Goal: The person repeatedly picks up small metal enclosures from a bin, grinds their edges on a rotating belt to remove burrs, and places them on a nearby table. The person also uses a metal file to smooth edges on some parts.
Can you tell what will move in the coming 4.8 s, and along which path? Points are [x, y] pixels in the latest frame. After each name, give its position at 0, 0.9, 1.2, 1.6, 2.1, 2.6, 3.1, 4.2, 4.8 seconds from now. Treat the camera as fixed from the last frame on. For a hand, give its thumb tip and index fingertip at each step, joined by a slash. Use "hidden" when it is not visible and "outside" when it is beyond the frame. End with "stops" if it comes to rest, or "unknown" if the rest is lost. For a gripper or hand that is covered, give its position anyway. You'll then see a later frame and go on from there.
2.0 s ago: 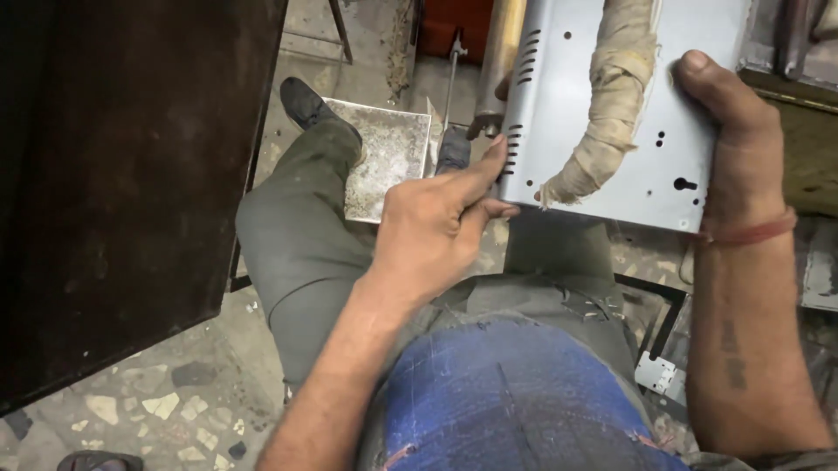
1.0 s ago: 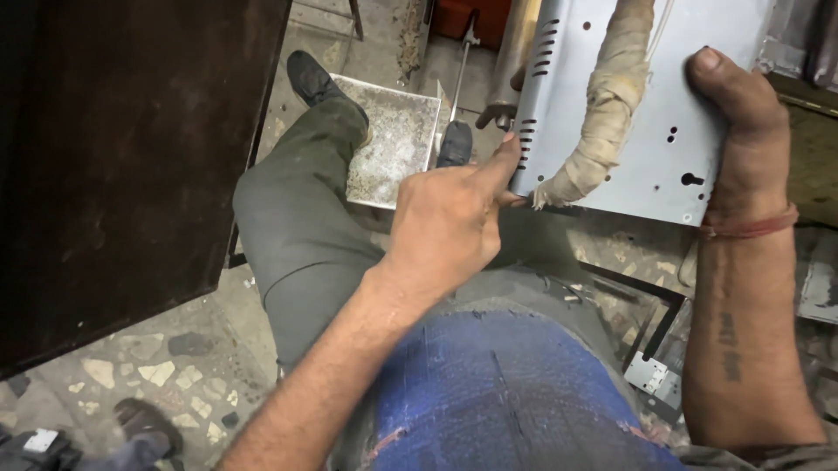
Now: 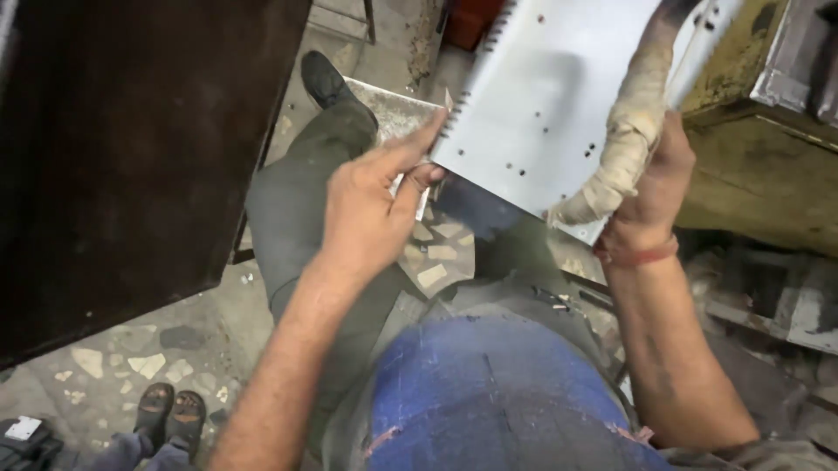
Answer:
grey vented metal enclosure with end plates: [576, 105] [539, 188] [574, 196] [651, 204] [629, 198] [643, 164] [560, 275] [471, 249] [481, 194]
left hand: [428, 176]/[447, 131] [529, 192]/[501, 103] [541, 229]/[534, 138] [546, 249]/[553, 152] [543, 247]/[547, 150] [520, 180]/[538, 123] [416, 211]/[437, 158] [505, 249]/[482, 239] [523, 183]/[493, 169]
right hand: [644, 122]/[630, 124] [530, 226]/[606, 142] [571, 254]/[595, 155] [584, 249]/[589, 189] [587, 236]/[584, 170] [580, 228]/[583, 161] [580, 330]/[603, 257] [550, 341]/[588, 234] [540, 272]/[581, 206]

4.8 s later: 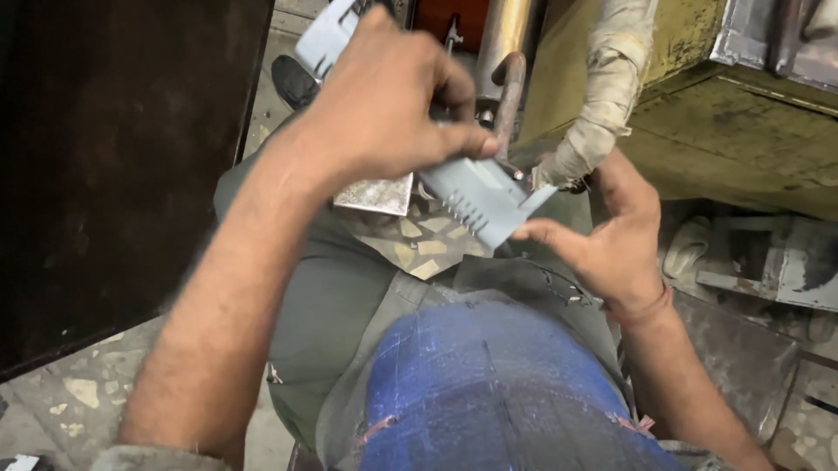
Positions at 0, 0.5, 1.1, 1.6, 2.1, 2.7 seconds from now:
grey vented metal enclosure with end plates: [445, 164] [458, 134] [472, 138] [483, 133] [431, 179] [575, 286]
left hand: [486, 147]/[454, 137] [501, 99]/[482, 77] [496, 90]/[474, 73] [507, 78]/[477, 91] [460, 156]/[436, 159] [492, 219]/[479, 244]
right hand: [512, 236]/[546, 165] [514, 194]/[554, 136] [549, 151]/[560, 119] [560, 149]/[570, 115] [529, 206]/[542, 162] [585, 231]/[609, 255]

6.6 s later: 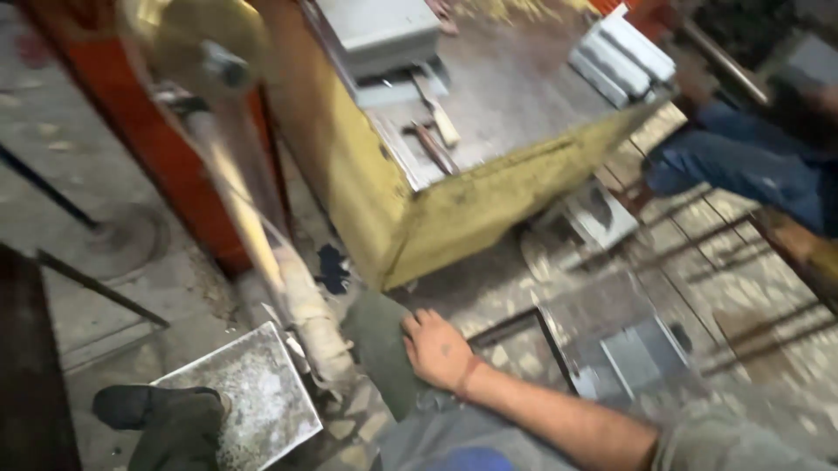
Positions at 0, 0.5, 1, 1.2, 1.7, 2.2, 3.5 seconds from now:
right hand: [406, 341]/[408, 331] [404, 372]/[402, 347] outside outside outside outside outside

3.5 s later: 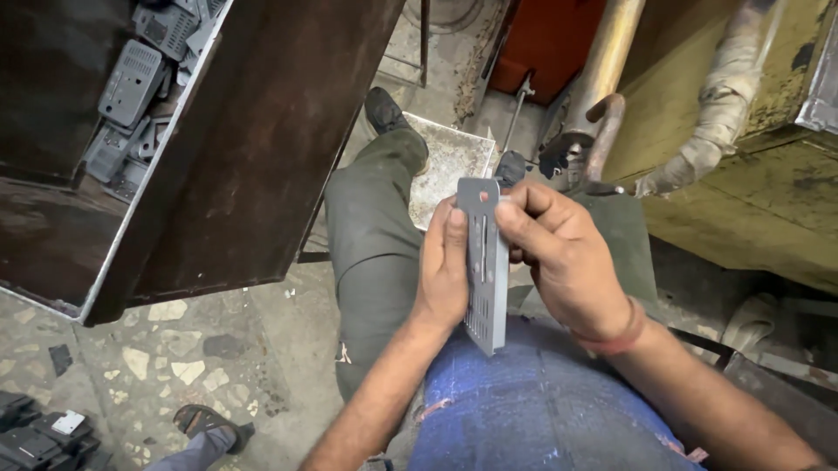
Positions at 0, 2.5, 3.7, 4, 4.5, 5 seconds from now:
small slotted metal end plate: [482, 262] [472, 210] [382, 169] [446, 214] [359, 189] [361, 180]
flat metal file with pale handle: hidden [687, 208] [553, 190] [621, 234] [539, 193] [535, 186]
left hand: [457, 217]/[483, 203] [492, 121]/[530, 89] [393, 79]/[423, 94] [458, 137]/[479, 139] [389, 109]/[413, 115] [401, 102]/[425, 110]
right hand: [497, 224]/[494, 231] outside/[825, 273] [714, 276]/[689, 233] [781, 297]/[756, 255] [712, 263]/[687, 222] [706, 274]/[681, 229]

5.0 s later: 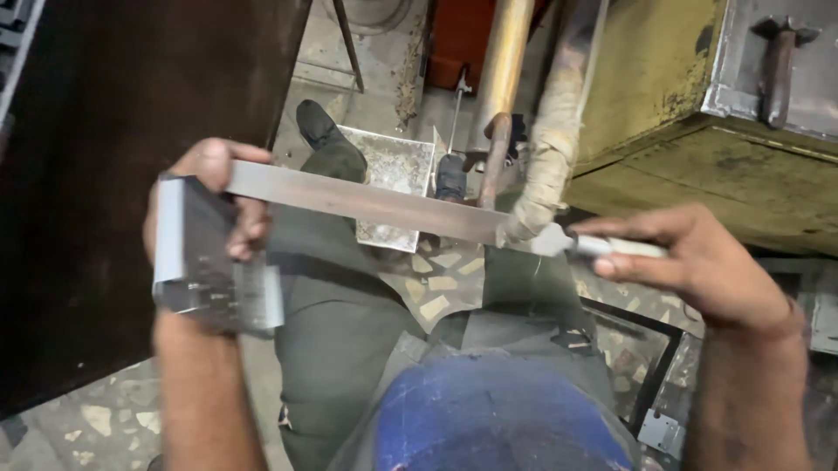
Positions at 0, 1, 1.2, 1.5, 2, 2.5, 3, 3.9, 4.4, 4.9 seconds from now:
small slotted metal end plate: [212, 259] [422, 281] [380, 275] [248, 261] [210, 244] [421, 333] [379, 341] [394, 282] stops
flat metal file with pale handle: [439, 218] [596, 262] [563, 252] [459, 224] [422, 214] [599, 327] [538, 315] outside outside outside
left hand: [245, 164]/[286, 163] [390, 194]/[416, 195] [358, 185]/[386, 181] [254, 164]/[294, 158] [221, 154]/[250, 135] [411, 253]/[434, 252] [372, 256]/[398, 253] [376, 263]/[398, 266] [380, 256]/[414, 265] [362, 252]/[398, 248]
right hand: [628, 288]/[601, 240] [759, 317]/[727, 277] [723, 305]/[691, 266] [645, 264]/[623, 228] [610, 282]/[586, 237] [743, 380]/[708, 336] [647, 366]/[621, 332] outside outside [566, 288]/[560, 270]

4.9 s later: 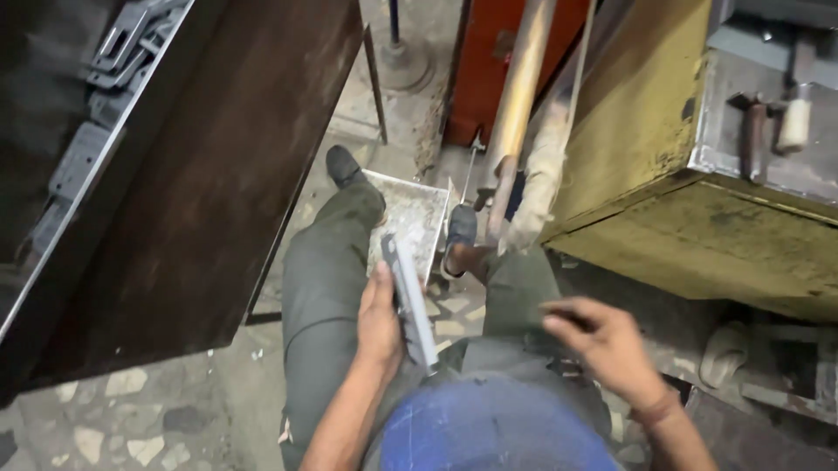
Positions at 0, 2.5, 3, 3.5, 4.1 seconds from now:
small slotted metal end plate: [410, 304] [343, 309] [340, 313] [405, 287] [455, 285]
grey bent sheet-metal enclosure body: outside outside [837, 202] [529, 216] [549, 244]
left hand: [379, 270]/[410, 271] [355, 293]/[363, 264] [337, 278]/[365, 258] [357, 238]/[397, 244] [415, 247]/[441, 231]

